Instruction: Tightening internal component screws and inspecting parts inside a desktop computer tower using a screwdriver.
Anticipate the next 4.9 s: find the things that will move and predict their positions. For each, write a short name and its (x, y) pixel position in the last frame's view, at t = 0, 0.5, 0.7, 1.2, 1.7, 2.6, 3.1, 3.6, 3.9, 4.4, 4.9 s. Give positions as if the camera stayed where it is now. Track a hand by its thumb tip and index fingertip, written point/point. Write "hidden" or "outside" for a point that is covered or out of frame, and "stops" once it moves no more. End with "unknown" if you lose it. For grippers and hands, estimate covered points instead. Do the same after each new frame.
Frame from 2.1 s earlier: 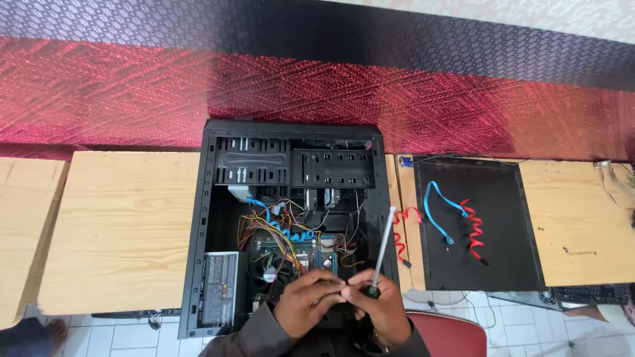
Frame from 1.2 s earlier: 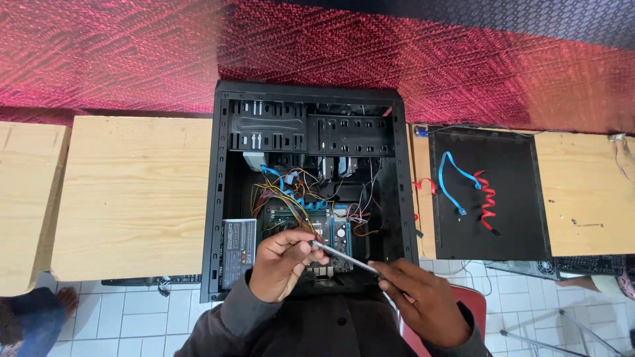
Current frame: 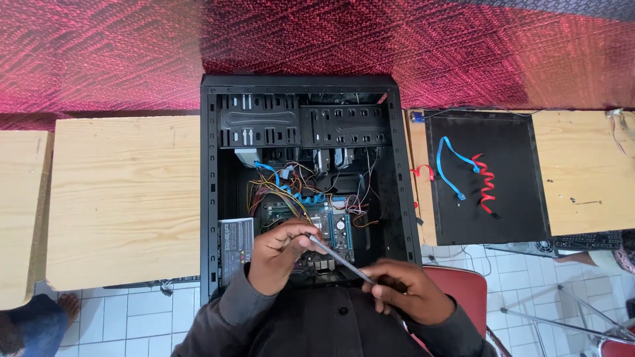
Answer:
screwdriver with black and green handle: (369, 281) (372, 266) (391, 243) (445, 146) (397, 107) (380, 97) (345, 66) stops
small screw: (308, 235) (283, 220) (286, 214) (356, 115) (329, 104) (321, 109) (313, 108) (306, 110) (306, 111) (308, 109) (311, 109)
left hand: (305, 242)/(317, 231) (329, 244)/(330, 238) (330, 230)/(332, 221) (331, 172)/(309, 159) (325, 171)/(314, 149) (327, 175)/(317, 152) stops
right hand: (375, 290)/(359, 272) (407, 303)/(391, 259) (445, 276)/(423, 242) (487, 161)/(469, 144) (411, 107)/(404, 101) (394, 97)/(389, 85) (343, 56)/(349, 58) (336, 69)/(354, 31) (356, 56)/(363, 9) (349, 51)/(363, 41) (361, 50)/(358, 26)

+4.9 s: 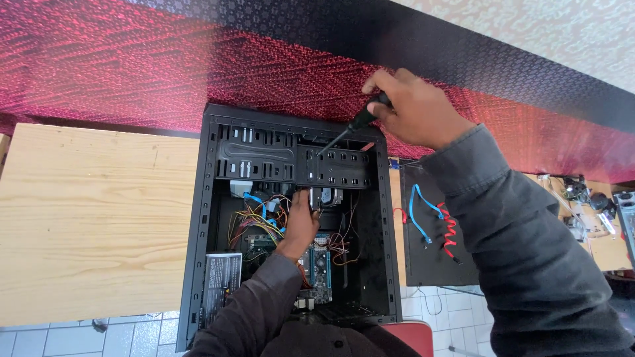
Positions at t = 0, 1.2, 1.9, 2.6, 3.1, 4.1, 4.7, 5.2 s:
right hand: (373, 110)/(373, 90) (365, 99)/(387, 98) (376, 136)/(373, 102) (371, 126)/(372, 100) (370, 130)/(378, 97) (366, 113)/(378, 101) (370, 127)/(375, 94) (369, 129)/(368, 96)

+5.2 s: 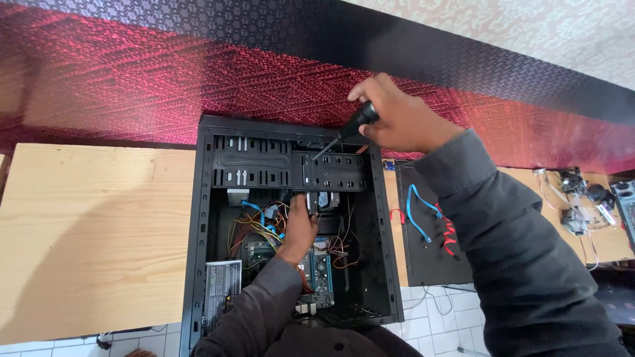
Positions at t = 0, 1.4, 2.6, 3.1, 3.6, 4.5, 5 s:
right hand: (359, 133)/(356, 101) (332, 135)/(331, 120) (354, 131)/(354, 111) (362, 127)/(364, 106) unknown

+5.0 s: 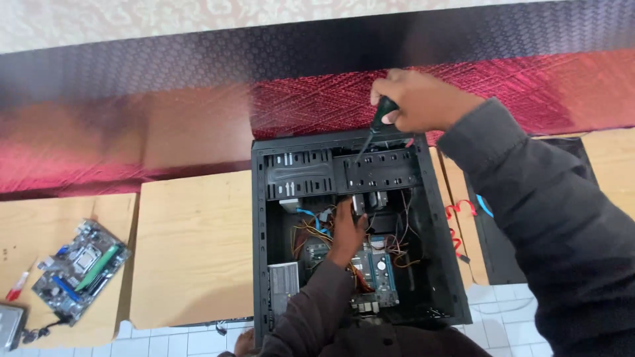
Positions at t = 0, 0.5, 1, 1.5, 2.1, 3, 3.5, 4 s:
screwdriver with black and green handle: (376, 126) (363, 133) (364, 132) (471, 160) (448, 236) (526, 242) (518, 243) (484, 250)
left hand: (362, 213)/(351, 198) (361, 214)/(349, 197) (363, 217)/(352, 200) (361, 219)/(352, 199) (357, 218)/(352, 202) (267, 247)/(260, 219) (271, 248)/(259, 220) (393, 217)/(370, 199)
right hand: (387, 125)/(379, 100) (361, 133)/(362, 110) (356, 125)/(365, 118) (497, 203)/(492, 161) (453, 264)/(437, 246) (506, 248)/(510, 251) (494, 245)/(496, 244) (452, 251)/(466, 251)

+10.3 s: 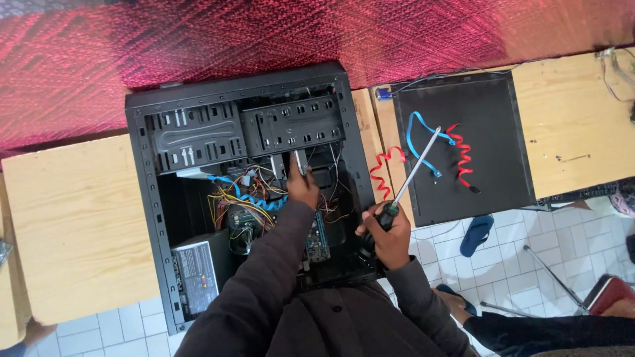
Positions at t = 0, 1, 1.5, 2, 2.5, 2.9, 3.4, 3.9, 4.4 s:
left hand: (307, 174)/(291, 154) (302, 159)/(288, 150) (308, 166)/(289, 158) (297, 171)/(288, 164) (313, 165)/(297, 154) (314, 167)/(295, 155) (316, 165)/(295, 154) (313, 170)/(293, 158) (309, 173)/(292, 160)

